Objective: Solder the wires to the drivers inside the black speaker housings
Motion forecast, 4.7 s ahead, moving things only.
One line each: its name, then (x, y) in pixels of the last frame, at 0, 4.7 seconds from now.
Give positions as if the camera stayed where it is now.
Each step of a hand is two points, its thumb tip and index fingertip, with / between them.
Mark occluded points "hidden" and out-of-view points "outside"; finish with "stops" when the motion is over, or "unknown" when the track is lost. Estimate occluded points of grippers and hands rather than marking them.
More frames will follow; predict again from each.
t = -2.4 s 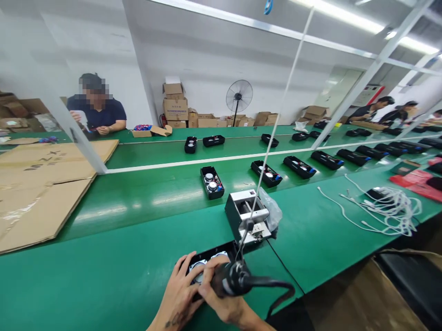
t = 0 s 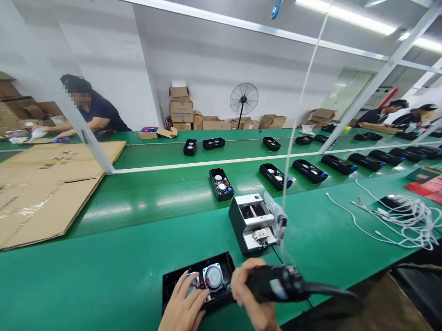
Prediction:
black electric screwdriver: (269, 284) (265, 236)
black speaker housing with two drivers: (199, 283) (165, 188)

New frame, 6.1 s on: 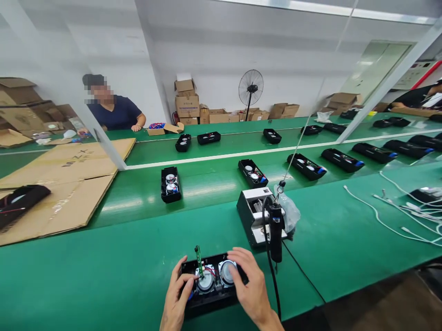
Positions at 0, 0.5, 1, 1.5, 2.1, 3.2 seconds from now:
black speaker housing with two drivers: (214, 280) (218, 263) (215, 275) (218, 278) (218, 279) (212, 262)
right hand: (232, 264)/(226, 258) (203, 269)/(198, 253) (218, 295)/(206, 295) (223, 298)/(209, 303) (217, 306)/(210, 305) (208, 275)/(203, 257)

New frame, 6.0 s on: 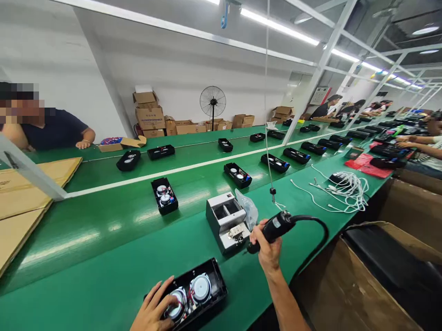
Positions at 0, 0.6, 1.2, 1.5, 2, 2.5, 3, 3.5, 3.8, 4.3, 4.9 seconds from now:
black electric screwdriver: (271, 231) (261, 244) (260, 236) (255, 235) (254, 231) (242, 225) stops
black speaker housing with two drivers: (188, 297) (195, 302) (196, 297) (196, 296) (196, 298) (197, 295) (197, 297) (197, 298) (196, 294) (191, 281) (191, 281)
left hand: (174, 325)/(171, 328) outside (190, 330)/(185, 327) outside/(183, 329) outside/(184, 328) outside/(183, 329) outside/(185, 326) outside/(189, 320) (191, 330)/(192, 316) (182, 313)/(170, 303) (181, 308)/(171, 302)
right hand: (254, 226)/(258, 225) (240, 246)/(246, 234) (244, 232)/(249, 228) (242, 232)/(247, 224) (243, 237)/(247, 225) (240, 239)/(247, 219) (223, 292)/(215, 289) (206, 308)/(197, 316) (202, 328)/(190, 317) (188, 298)/(178, 288) (182, 306)/(178, 285)

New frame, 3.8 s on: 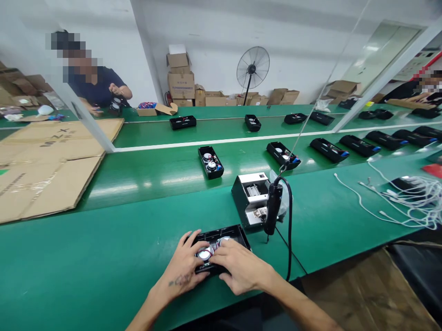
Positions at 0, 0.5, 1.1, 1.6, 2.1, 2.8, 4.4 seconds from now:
black electric screwdriver: (273, 208) (273, 208) (273, 208) (273, 208) (276, 206) (313, 216) (299, 225)
black speaker housing with two drivers: (215, 250) (213, 240) (212, 239) (214, 240) (215, 253) (214, 251) (219, 250)
left hand: (209, 274)/(211, 265) (203, 260)/(194, 250) (204, 257)/(195, 250) (204, 258)/(198, 253) (209, 279)/(203, 271) (210, 277)/(203, 271) (215, 274)/(206, 271)
right hand: (220, 276)/(210, 265) (210, 251)/(201, 242) (204, 255)/(201, 239) (206, 255)/(203, 245) (274, 213)/(284, 205) (304, 205)/(305, 204) (280, 224)/(279, 214)

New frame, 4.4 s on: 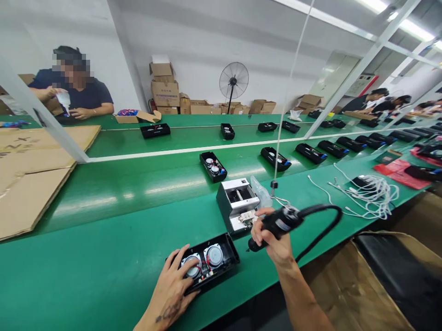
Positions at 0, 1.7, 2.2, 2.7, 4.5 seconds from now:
black electric screwdriver: (275, 228) hidden (290, 228) (274, 225) (262, 278)
left hand: (202, 289)/(191, 287) (202, 284)/(206, 276) (188, 289)/(185, 286) (210, 286)/(207, 273) (206, 284)/(208, 279)

